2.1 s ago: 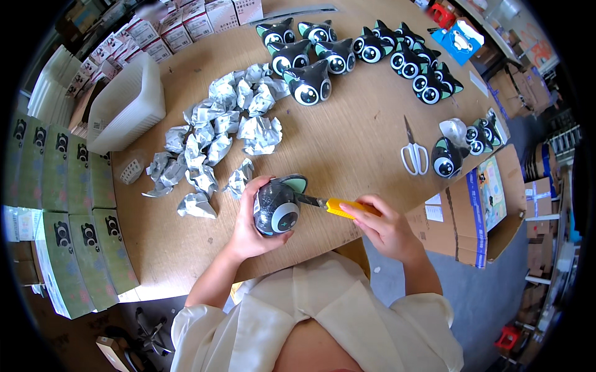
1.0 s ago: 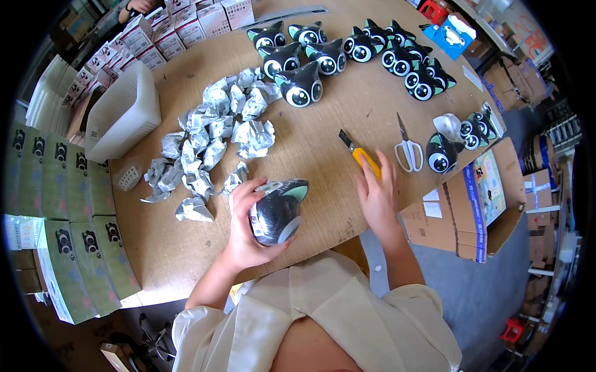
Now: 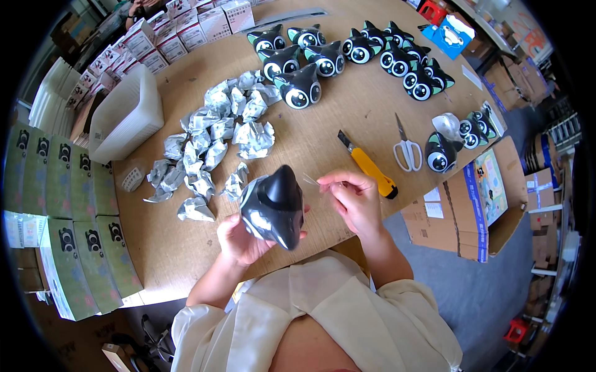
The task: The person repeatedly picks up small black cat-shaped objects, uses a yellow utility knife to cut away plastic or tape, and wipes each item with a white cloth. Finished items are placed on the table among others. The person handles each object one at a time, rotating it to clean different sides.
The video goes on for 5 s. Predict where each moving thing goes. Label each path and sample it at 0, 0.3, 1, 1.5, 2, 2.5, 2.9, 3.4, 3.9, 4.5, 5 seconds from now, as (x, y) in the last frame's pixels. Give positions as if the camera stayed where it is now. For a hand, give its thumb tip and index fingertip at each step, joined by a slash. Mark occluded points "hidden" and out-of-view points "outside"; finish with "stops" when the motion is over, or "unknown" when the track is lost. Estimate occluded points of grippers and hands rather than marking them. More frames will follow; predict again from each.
black cat-head capsule: (275, 206) (261, 210) (273, 199) (272, 203) (268, 192) (274, 199) (280, 205) (287, 201) (304, 193) (279, 194) (291, 212)
clear plastic wrap with label: (256, 200) (279, 205) (296, 193) (289, 201) (290, 188) (291, 191) (291, 190) (300, 181) (292, 183) (289, 184) (307, 179)
left hand: (236, 216)/(284, 180) (219, 197)/(274, 181) (262, 222)/(259, 183) (255, 220)/(277, 183) (291, 216)/(241, 171) (282, 229)/(261, 171) (263, 228)/(275, 189) (292, 247)/(288, 190) (283, 218)/(287, 187) (284, 191)/(273, 167) (285, 233)/(285, 184)
right hand: (332, 188)/(321, 184) (355, 171)/(352, 167) (310, 192)/(311, 196) (317, 192)/(318, 180) (301, 197)/(300, 176) (310, 200)/(304, 185) (293, 217)/(299, 176) (312, 184)/(310, 191) (334, 175)/(323, 189) (284, 212)/(305, 170) (323, 188)/(320, 172)

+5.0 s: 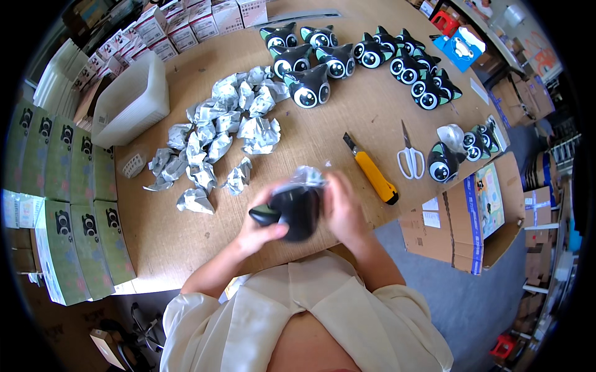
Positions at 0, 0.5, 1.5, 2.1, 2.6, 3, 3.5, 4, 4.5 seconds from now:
black cat-head capsule: (292, 210) (281, 190) (314, 183) (316, 178) (317, 202) (308, 205) (302, 204) (286, 195) (280, 202)
clear plastic wrap with label: (310, 179) (408, 172) (488, 214) hidden hidden hidden hidden hidden hidden
left hand: (285, 230)/(288, 182) (248, 170)/(289, 169) (323, 218)/(304, 152) (329, 201)/(300, 151) (324, 227)/(312, 158) (316, 231)/(306, 180) (271, 181)/(309, 185) (294, 216)/(278, 177) (286, 228)/(274, 179)
right hand: (325, 189)/(324, 172) (432, 181)/(437, 170) (481, 212)/(489, 209) (418, 204)/(431, 180) (327, 214)/(332, 176) (316, 199)/(316, 181) (325, 180)/(306, 164) (282, 224)/(292, 172) (282, 230)/(286, 178)

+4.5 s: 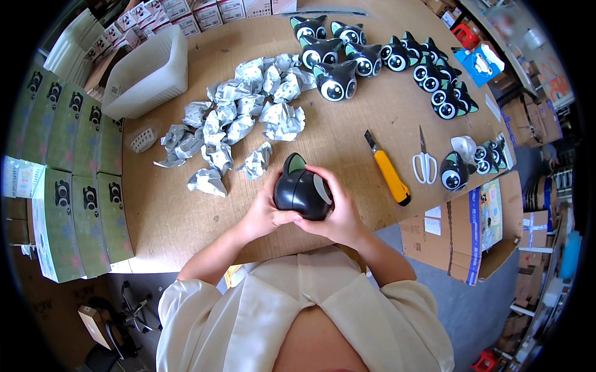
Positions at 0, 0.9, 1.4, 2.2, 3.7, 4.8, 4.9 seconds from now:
black cat-head capsule: (300, 191) (277, 183) (237, 184) (180, 194) (261, 185) (272, 189) (272, 190)
crumpled silver foil packet: hidden (278, 177) (235, 183) (204, 115) stops
left hand: (303, 217)/(294, 168) (239, 171)/(291, 163) (224, 190)/(239, 160) (177, 204)/(183, 176) (235, 189)/(267, 161) (257, 197)/(259, 162) (256, 196)/(259, 163)
right hand: (298, 219)/(309, 167) (286, 213)/(280, 142) (249, 202)/(225, 156) (199, 151)/(181, 115) (344, 164)/(356, 129) (290, 218)/(283, 176) (289, 218)/(283, 176)

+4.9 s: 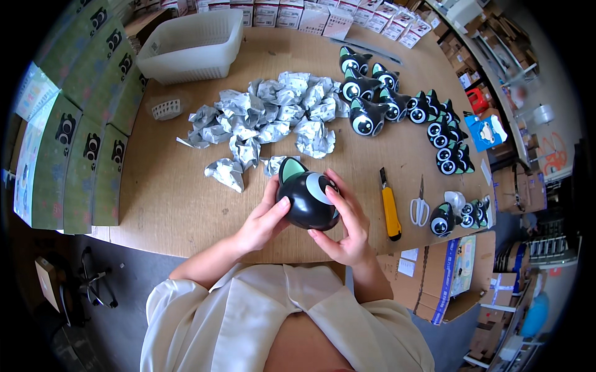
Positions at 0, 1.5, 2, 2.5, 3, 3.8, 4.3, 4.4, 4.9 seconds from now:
yellow utility knife: (390, 206) (390, 206) (390, 206) (390, 206) (390, 206) (336, 218) (334, 213) (335, 213) (396, 194)
black cat-head capsule: (307, 197) (441, 159) (428, 141) stops
black cat-head capsule: (442, 219) (442, 219) (442, 219) (441, 220) (307, 207) (264, 200) (269, 206) (269, 206) (276, 210)
clear plastic wrap with label: hidden hidden hidden (443, 220) (305, 205) (261, 196) (266, 201) (266, 201) (275, 199)
left hand: (286, 199)/(286, 170) (315, 203)/(321, 176) (310, 200)/(319, 180) (310, 205)/(321, 186) (318, 235)/(304, 179) (269, 227)/(256, 173) (276, 232)/(269, 176) (276, 232)/(270, 176) (281, 242)/(274, 176)
right hand: (311, 227)/(324, 188) (419, 170)/(448, 155) (411, 148)/(439, 138) (429, 224)/(456, 215) (333, 223)/(337, 201) (344, 233)/(341, 217) (344, 229)/(338, 216) (345, 228)/(339, 216) (394, 212)/(401, 196)

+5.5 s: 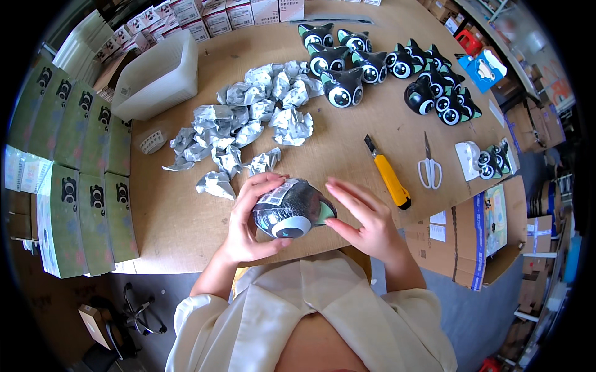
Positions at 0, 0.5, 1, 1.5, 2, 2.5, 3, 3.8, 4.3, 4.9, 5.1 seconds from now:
black cat-head capsule: (289, 209) (283, 210) (284, 210) (303, 201) (299, 212) (303, 191) (311, 187) (488, 227) (490, 240) (361, 190) (321, 189)
clear plastic wrap with label: (281, 196) (280, 201) (286, 201) (303, 189) (310, 203) (316, 183) (339, 195) (499, 236) (515, 247) hidden hidden
left hand: (286, 242)/(279, 182) (293, 246)/(279, 185) (297, 235)/(282, 189) (300, 240)/(286, 167) (305, 248)/(292, 175) (294, 211)/(279, 154) (294, 197)/(309, 177) (456, 218)/(457, 197) (457, 228)/(461, 210) (346, 210)/(333, 147) (317, 209)/(310, 160)
right hand: (331, 218)/(333, 186) (323, 216)/(323, 203) (323, 214)/(321, 205) (324, 208)/(323, 205) (336, 190)/(329, 195) (303, 214)/(326, 165) (344, 202)/(353, 204) (491, 248)/(494, 250) (463, 249)/(484, 220) (338, 215)/(352, 166) (306, 217)/(319, 169)

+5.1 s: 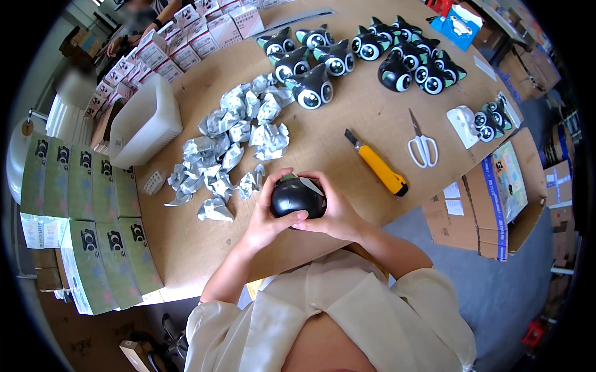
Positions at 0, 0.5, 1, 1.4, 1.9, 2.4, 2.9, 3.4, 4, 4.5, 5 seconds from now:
black cat-head capsule: (298, 198) (285, 205) (267, 199) (275, 201) (222, 215) (171, 229) (180, 227) (177, 224) (205, 207) (229, 197) (244, 195)
black cat-face capsule lid: hidden (304, 200) (332, 160) (337, 166) (337, 166) (337, 166) (337, 166) (337, 166) (337, 166) (318, 162) (249, 194)
crumpled silver foil packet: hidden hidden (270, 197) (282, 198) (254, 182) (233, 148) stops
small crumpled silver packet: hidden hidden hidden hidden (228, 210) (178, 223) (179, 201) (270, 250) (270, 250) hidden hidden
left hand: (306, 216)/(290, 170) (286, 224)/(277, 180) (242, 201)/(265, 166) (250, 202)/(269, 176) (210, 222)/(206, 196) (167, 240)/(155, 214) (165, 231)/(171, 218) (167, 231)/(169, 218) (203, 221)/(190, 193) (225, 203)/(212, 180) (247, 215)/(228, 176)
right hand: (297, 225)/(301, 176) (292, 227)/(290, 180) (328, 178)/(332, 140) (282, 230)/(280, 154) (242, 193)/(238, 152) (187, 217)/(175, 198) (184, 191)/(186, 185) (287, 214)/(283, 191) (272, 219)/(262, 188) (310, 180)/(322, 141) (251, 208)/(243, 167)

